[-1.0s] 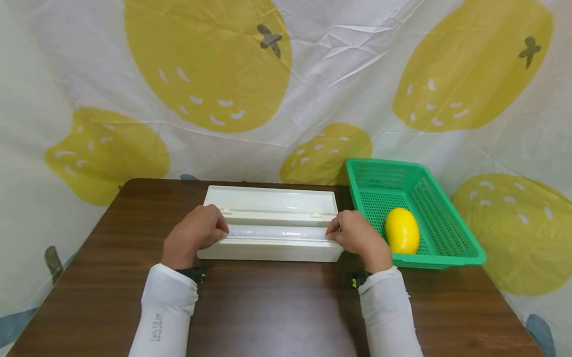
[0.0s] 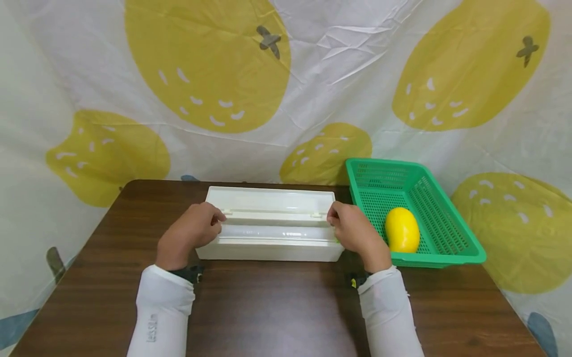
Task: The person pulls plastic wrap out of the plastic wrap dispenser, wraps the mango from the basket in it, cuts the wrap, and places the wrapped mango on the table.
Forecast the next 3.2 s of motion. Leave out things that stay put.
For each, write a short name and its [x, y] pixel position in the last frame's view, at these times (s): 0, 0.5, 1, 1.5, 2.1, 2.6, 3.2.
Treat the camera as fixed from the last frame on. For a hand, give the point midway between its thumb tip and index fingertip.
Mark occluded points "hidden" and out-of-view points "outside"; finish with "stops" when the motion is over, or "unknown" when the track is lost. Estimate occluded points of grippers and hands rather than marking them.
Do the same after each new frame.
clear plastic wrap sheet: [276, 228] [277, 225] [277, 218] [279, 217] [277, 208] [277, 205] [288, 218]
left hand: [222, 220] [225, 212] [222, 199] [219, 190] [215, 175] [208, 170] [209, 183]

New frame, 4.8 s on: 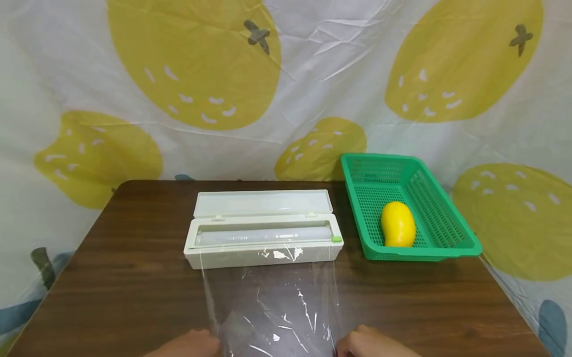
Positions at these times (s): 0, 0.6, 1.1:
left hand: outside [226, 296] unknown
right hand: outside [368, 244] unknown

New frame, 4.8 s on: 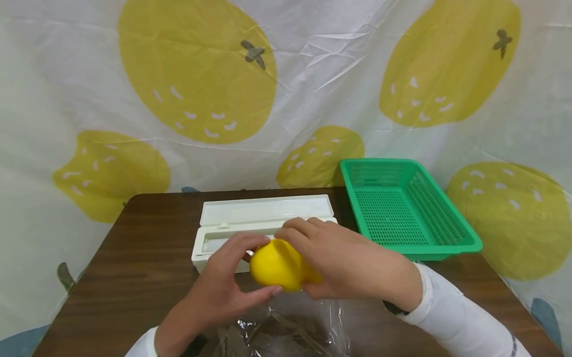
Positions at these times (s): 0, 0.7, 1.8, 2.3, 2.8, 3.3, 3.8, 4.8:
yellow mango: [282, 265] [283, 254] [276, 279] [276, 284] [275, 288] [277, 289] [283, 289] [284, 289]
left hand: [272, 261] [261, 252] [261, 275] [262, 282] [263, 283] [267, 282] stops
right hand: [286, 256] [297, 249] [287, 270] [286, 275] [286, 278] [286, 279] [299, 287] [343, 332]

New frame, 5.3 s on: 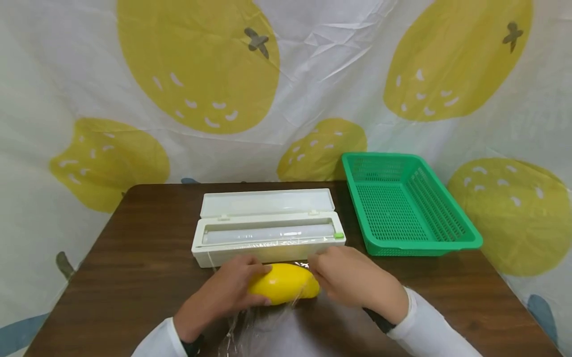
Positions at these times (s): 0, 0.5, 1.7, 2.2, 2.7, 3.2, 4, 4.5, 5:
clear plastic wrap sheet: [273, 302] [265, 303] [261, 299] [256, 298] [258, 297] [259, 295] [274, 288] stops
left hand: [268, 277] [268, 277] [245, 334] [239, 348] [235, 336] [234, 296] [262, 254] [278, 255] [278, 257]
right hand: [311, 269] [288, 259] [284, 264] stops

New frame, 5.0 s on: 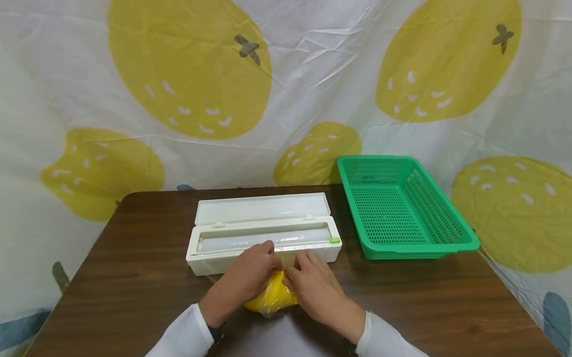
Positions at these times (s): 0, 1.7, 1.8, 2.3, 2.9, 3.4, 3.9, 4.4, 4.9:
yellow mango: [272, 294] [269, 292] [269, 292] [275, 290] [280, 286] [276, 283] [270, 278] [277, 277] [278, 276]
clear plastic wrap sheet: [272, 296] [269, 292] [269, 292] [275, 289] [280, 285] [276, 279] [270, 275] [277, 274] [278, 274]
left hand: [275, 263] [270, 271] [270, 271] [277, 284] [269, 280] [270, 278] [268, 267] [273, 270] [269, 272]
right hand: [281, 270] [277, 273] [277, 272] [279, 268] [280, 267] [282, 257] [274, 271] stops

